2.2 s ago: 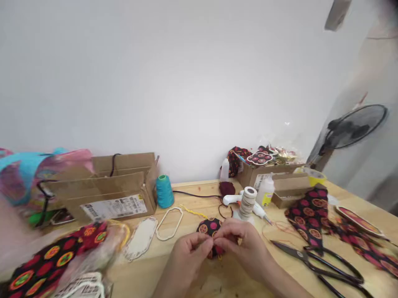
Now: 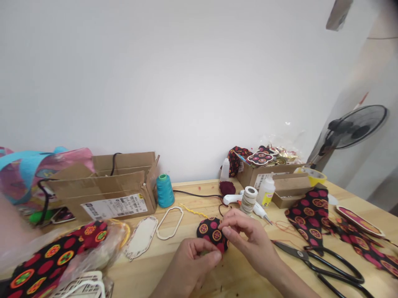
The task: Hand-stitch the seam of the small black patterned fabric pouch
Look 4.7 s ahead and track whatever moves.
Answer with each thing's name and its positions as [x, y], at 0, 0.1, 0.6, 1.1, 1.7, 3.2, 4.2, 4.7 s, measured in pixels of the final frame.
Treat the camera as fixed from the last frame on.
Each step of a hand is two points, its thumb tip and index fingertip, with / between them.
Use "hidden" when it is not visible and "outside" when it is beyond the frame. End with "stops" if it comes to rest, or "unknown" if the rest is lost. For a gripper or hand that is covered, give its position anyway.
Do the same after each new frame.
olive tassel with red thread loop: [221, 247] [223, 248] [215, 248] [204, 248] [207, 247] [208, 239] [213, 240] [213, 240]
left hand: [222, 250]/[219, 258] [223, 252]/[221, 260] [223, 248]/[224, 256] [210, 232]/[214, 242] [212, 233]/[211, 245] [209, 232]/[213, 244] [216, 239]/[221, 245] [216, 239]/[218, 242]
right hand: [224, 229]/[219, 235] [221, 237]/[219, 242] [217, 246]/[216, 250] [207, 258]/[207, 262] [211, 252]/[209, 258] [212, 246]/[206, 232] [214, 233]/[215, 247] [214, 234]/[216, 248]

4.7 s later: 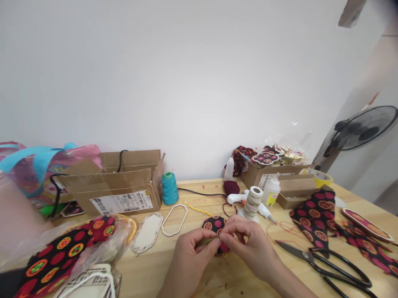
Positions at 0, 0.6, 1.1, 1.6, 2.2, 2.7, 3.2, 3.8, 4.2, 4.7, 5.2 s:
olive tassel with red thread loop: [219, 238] [220, 243] [226, 248] [225, 257] [219, 246] [225, 256] [224, 254] [221, 242] [215, 238] [210, 234] [217, 234]
left hand: [222, 237]/[223, 240] [219, 236]/[217, 240] [227, 252]/[223, 255] [226, 255]/[224, 258] [216, 237]/[215, 244] [222, 257]/[220, 258] [227, 252]/[227, 257] [220, 241]/[220, 247] [221, 238]/[224, 242] [208, 227]/[207, 236] [215, 232]/[215, 246]
right hand: [220, 232]/[221, 246] [217, 251]/[215, 259] [227, 241]/[225, 251] [227, 249]/[224, 256] [222, 245]/[220, 253] [221, 250]/[221, 253] [225, 248]/[221, 255] [227, 213]/[216, 226] [216, 233]/[214, 238] [217, 236]/[214, 242] [212, 226]/[216, 236]

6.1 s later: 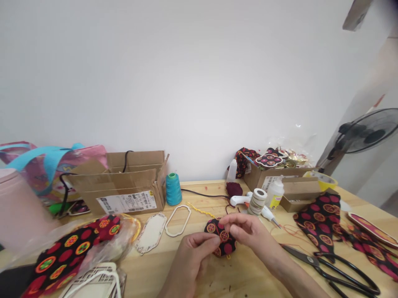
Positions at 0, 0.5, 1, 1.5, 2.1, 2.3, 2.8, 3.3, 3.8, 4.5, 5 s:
olive tassel with red thread loop: [221, 235] [217, 234] [217, 235] [217, 234] [216, 235] [217, 233] [216, 229] [218, 231] [217, 236] [226, 248] [226, 242]
left hand: [221, 237]/[222, 245] [217, 231]/[219, 236] [216, 230]/[220, 234] [215, 228]/[218, 238] [218, 229]/[219, 238] [216, 228]/[218, 237] [214, 228]/[216, 239] [212, 228]/[213, 239] [214, 233]/[210, 245] [228, 247]/[229, 262] [224, 243]/[224, 257]
right hand: [226, 229]/[219, 228] [225, 237]/[223, 231] [223, 233]/[220, 236] [225, 234]/[220, 236] [223, 235]/[219, 240] [224, 235]/[219, 238] [224, 226]/[217, 224] [225, 226]/[221, 238] [222, 231]/[218, 240] [223, 241]/[224, 246] [225, 221]/[219, 231]

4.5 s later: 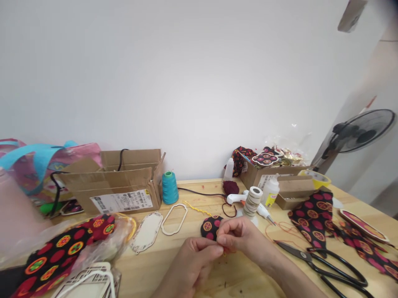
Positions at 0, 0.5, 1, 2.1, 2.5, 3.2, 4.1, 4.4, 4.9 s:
olive tassel with red thread loop: [221, 246] [221, 240] [212, 232] [213, 232] [214, 236] [213, 234] [214, 238] [212, 241] [212, 236]
left hand: [223, 245]/[224, 259] [220, 240]/[220, 254] [211, 227]/[213, 237] [212, 228]/[216, 227] [215, 230]/[220, 237] [216, 229]/[219, 240] [217, 228]/[218, 224] [217, 228]/[219, 232] [216, 229]/[216, 240]
right hand: [218, 238]/[219, 243] [221, 219]/[215, 228] [212, 234]/[209, 228] [214, 225]/[212, 232] [217, 227]/[216, 235] [216, 226]/[216, 238] [221, 224]/[220, 236] [219, 226]/[220, 238] [218, 229]/[217, 237]

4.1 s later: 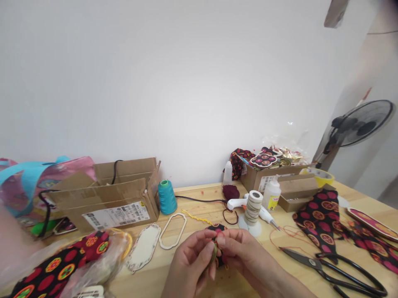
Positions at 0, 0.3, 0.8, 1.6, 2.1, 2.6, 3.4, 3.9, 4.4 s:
olive tassel with red thread loop: [213, 252] [211, 256] [210, 250] [214, 249] [211, 249] [214, 263] [209, 275] stops
left hand: [215, 241]/[217, 235] [215, 241]/[218, 245] [214, 242]/[215, 255] [214, 242]/[216, 253] [211, 240]/[212, 249] [217, 245]/[220, 255] [219, 250]/[221, 257] [221, 252]/[223, 259] [218, 247]/[220, 253]
right hand: [219, 236]/[219, 249] [217, 238]/[219, 252] [216, 242]/[216, 250] [215, 240]/[217, 250] [216, 239]/[218, 248] [218, 243]/[221, 256] [218, 248]/[220, 259] [217, 245]/[222, 257] [220, 245]/[221, 255]

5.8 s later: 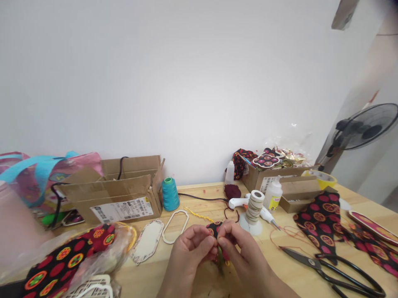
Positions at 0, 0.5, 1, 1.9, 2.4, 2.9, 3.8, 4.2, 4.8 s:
olive tassel with red thread loop: [220, 260] [223, 262] [221, 265] [223, 278] [223, 278] [222, 272] [222, 269] [221, 266] [224, 263]
left hand: [215, 238]/[211, 236] [215, 237]/[212, 238] [215, 238]/[211, 237] [220, 246]/[220, 248] [221, 248]/[220, 252] [219, 244]/[219, 247] [220, 243]/[217, 245] [217, 240]/[215, 244] [214, 241]/[216, 245]
right hand: [220, 235]/[220, 245] [219, 234]/[219, 243] [219, 235]/[220, 244] [214, 250]/[222, 244] [216, 252]/[221, 250] [218, 245]/[224, 252] [222, 239]/[219, 239] [215, 245]/[215, 236] [215, 242]/[220, 231]

